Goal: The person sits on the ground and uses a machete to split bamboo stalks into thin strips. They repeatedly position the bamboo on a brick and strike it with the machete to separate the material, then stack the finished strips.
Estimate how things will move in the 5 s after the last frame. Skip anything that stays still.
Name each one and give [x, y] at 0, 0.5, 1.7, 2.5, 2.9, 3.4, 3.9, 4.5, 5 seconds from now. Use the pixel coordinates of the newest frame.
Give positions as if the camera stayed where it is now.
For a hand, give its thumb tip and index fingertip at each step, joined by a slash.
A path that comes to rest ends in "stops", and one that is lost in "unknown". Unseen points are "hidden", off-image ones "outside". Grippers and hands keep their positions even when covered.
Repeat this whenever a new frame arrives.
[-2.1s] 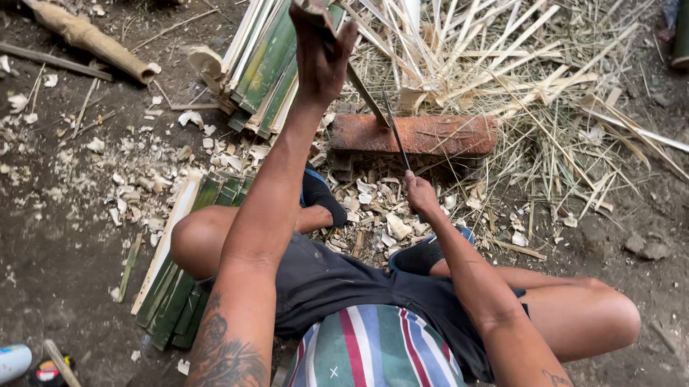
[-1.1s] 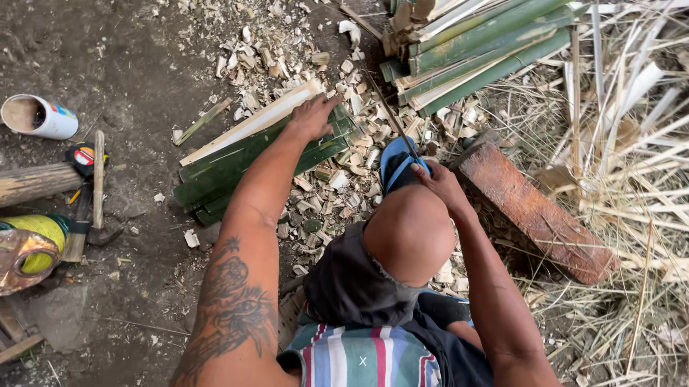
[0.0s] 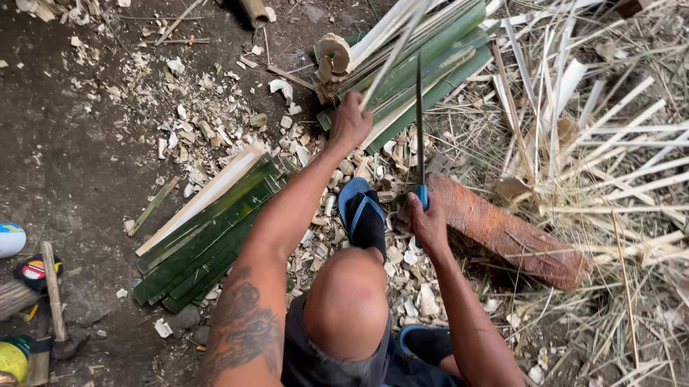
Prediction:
machete with blue handle: [420, 140] [470, 153] [662, 267] [659, 266] [635, 223] [666, 263] [647, 209] [490, 224] [480, 221]
green bamboo slat: [396, 52] [409, 71] [571, 244] [572, 252] [578, 246] [588, 253] [590, 241] [504, 215] [577, 218]
left hand: [364, 116]/[362, 105] [402, 115]/[405, 106] [555, 261]/[621, 236] [559, 276]/[626, 240] [562, 263]/[613, 233] [557, 255]/[619, 228] [608, 95]/[600, 75] [511, 149]/[476, 159] [611, 200]/[615, 199]
right hand: [410, 194]/[412, 204] [442, 210]/[443, 219] [587, 332]/[620, 309] [589, 331]/[627, 316] [585, 310]/[603, 310] [605, 335]/[620, 334] [609, 318]/[631, 317] [511, 261]/[521, 259] [465, 225]/[469, 233]

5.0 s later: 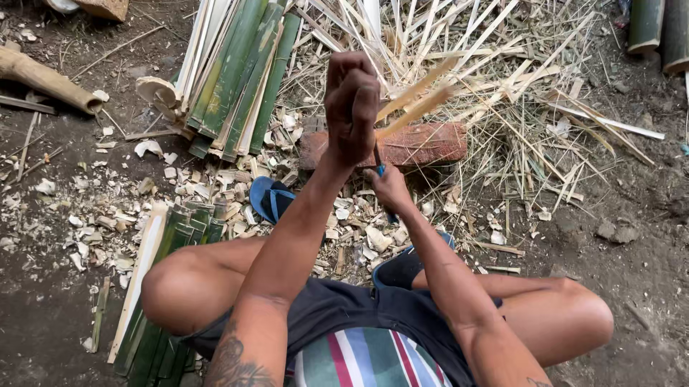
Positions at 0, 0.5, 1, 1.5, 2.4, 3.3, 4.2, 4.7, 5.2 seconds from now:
machete with blue handle: [378, 159] [402, 132] [364, 119] [376, 143] [376, 151] [369, 103] [349, 102] [371, 122] [374, 140]
green bamboo slat: [364, 113] [388, 79] [345, 97] [359, 91] [367, 92] [351, 118] [348, 113] [350, 110] [330, 115]
left hand: [370, 85]/[375, 82] [406, 40]/[409, 16] [318, 57]/[329, 43] [346, 52]/[352, 56] [358, 50]/[360, 59] [350, 87]/[345, 78] [335, 81]/[334, 79] [336, 69]/[333, 64] [300, 75]/[301, 53]
right hand: [369, 170]/[378, 175] [395, 145]/[401, 136] [378, 167]/[385, 164] [378, 162]/[388, 157] [381, 170]/[389, 169] [390, 184]/[382, 186] [377, 181]/[377, 190] [380, 175]/[382, 186] [383, 180]/[385, 193]

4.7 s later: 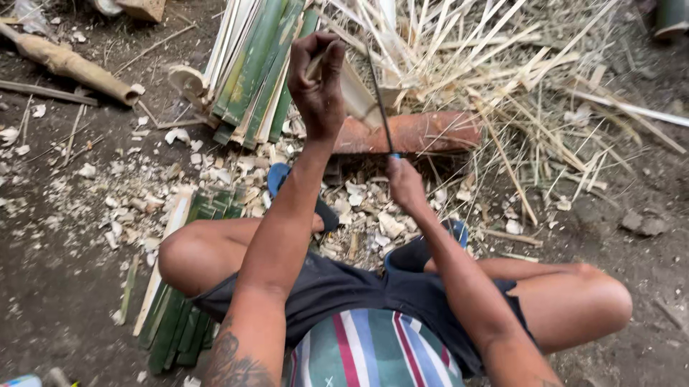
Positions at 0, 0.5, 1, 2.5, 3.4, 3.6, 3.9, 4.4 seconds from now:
machete with blue handle: [381, 108] [387, 127] [365, 102] [381, 120] [502, 136] [445, 109] [379, 90] [397, 112]
green bamboo slat: [353, 91] [333, 97] [349, 94] [344, 79] [406, 60] [394, 66] [361, 86] [359, 94]
left hand: [337, 50]/[336, 46] [302, 58]/[303, 37] [356, 73]/[340, 58] [340, 47]/[286, 29] [394, 83]/[386, 72] [404, 89]/[400, 83] [341, 59]/[350, 50] [319, 53]/[341, 61]
right hand: [391, 160]/[393, 171] [396, 166]/[399, 181] [380, 168]/[381, 181] [385, 161]/[388, 175] [498, 149]/[486, 170] [450, 157]/[444, 170] [399, 164]/[393, 169] [411, 163]/[409, 181]

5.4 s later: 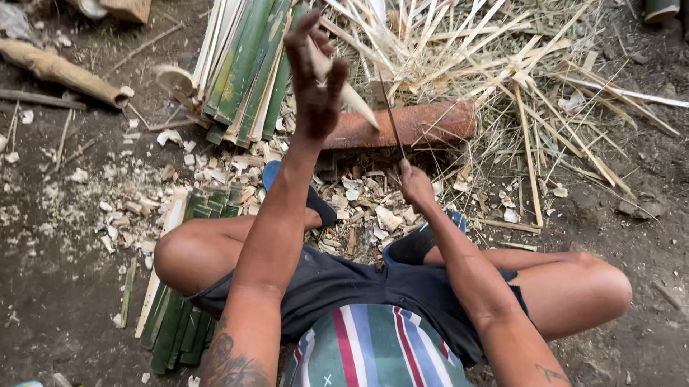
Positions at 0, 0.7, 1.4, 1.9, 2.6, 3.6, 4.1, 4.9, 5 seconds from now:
machete with blue handle: [392, 120] [379, 109] [387, 126] [328, 121] [236, 190] [283, 131] [344, 66] [468, 108] [463, 107]
green bamboo slat: [344, 88] [359, 83] [346, 59] [212, 147] [145, 328] [157, 307] [157, 307] hidden hidden
green bamboo slat: hidden hidden hidden hidden hidden [262, 67] [296, 75] [420, 123] [423, 131]
left hand: [338, 59]/[324, 35] [373, 45]/[339, 24] [332, 35]/[265, 11] [282, 51]/[262, 22] [214, 232]/[202, 211] [265, 143]/[251, 131] [302, 112]/[314, 106] [428, 146]/[426, 91] [427, 154]/[429, 102]
right hand: [401, 160]/[401, 177] [392, 154]/[389, 173] [391, 167]/[386, 181] [359, 164]/[363, 180] [284, 217]/[296, 210] [311, 180]/[319, 185] [354, 163]/[361, 170] [461, 190]/[471, 155] [458, 190]/[465, 159]

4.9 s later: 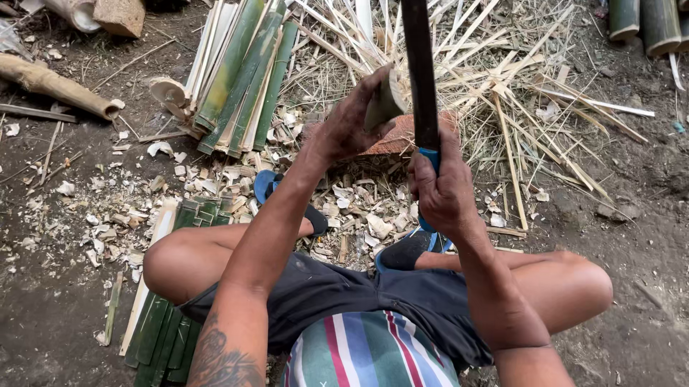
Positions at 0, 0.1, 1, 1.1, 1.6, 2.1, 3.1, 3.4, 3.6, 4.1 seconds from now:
machete with blue handle: [421, 81] [416, 79] [420, 80] [405, 75] [403, 65] [404, 45] [366, 135] stops
green bamboo slat: [385, 102] [388, 109] [399, 109] [397, 109] [395, 104] [383, 86] [344, 72] [348, 64] [344, 70] [341, 64]
left hand: [395, 125]/[388, 71] [393, 132]/[390, 79] [399, 132]/[395, 84] [398, 132]/[393, 84] [393, 127]/[375, 77] [337, 15]/[320, 8] [317, 61]/[330, 38] [347, 18]/[353, 20] [340, 14]/outside [334, 21]/[337, 0]
right hand: [418, 155]/[426, 124] [415, 154]/[420, 127] [425, 153]/[430, 137] [426, 153]/[435, 136] [418, 134]/[435, 126] [434, 131]/[453, 124] [371, 163]/[383, 157] [358, 162]/[367, 166] [368, 165]/[376, 160] [370, 158]/[376, 156]

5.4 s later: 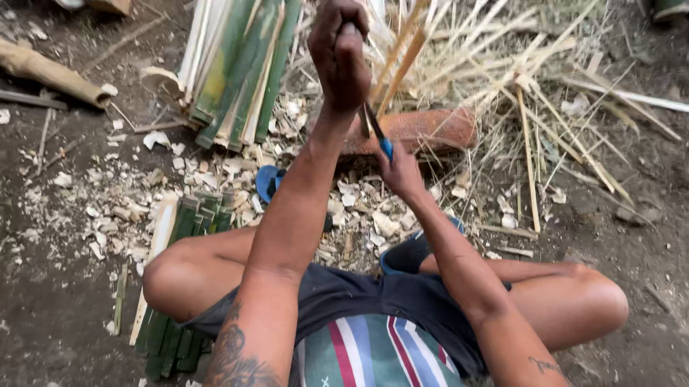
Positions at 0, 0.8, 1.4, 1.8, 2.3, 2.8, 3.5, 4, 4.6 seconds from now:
machete with blue handle: [375, 124] [415, 111] [389, 94] [397, 142] [392, 123] [369, 106] [377, 110] [381, 135] [367, 100]
green bamboo slat: [361, 81] [345, 94] [374, 106] [368, 102] [364, 99] [349, 101] [364, 95] [367, 99] [363, 93]
left hand: [351, 32]/[361, 36] [329, 32]/[315, 15] [385, 77]/[374, 67] [363, 62]/[358, 54] [353, 55]/[350, 50] [323, 50]/[324, 42] [375, 68]/[360, 57] [384, 63]/[367, 53] [365, 44]/[352, 41]
right hand: [383, 157]/[393, 154] [422, 171]/[427, 173] [414, 174]/[404, 183] [407, 171]/[407, 186] [398, 167]/[400, 181] [381, 170]/[382, 177] [388, 170]/[388, 184] [392, 176]/[392, 187] [377, 163]/[376, 173]

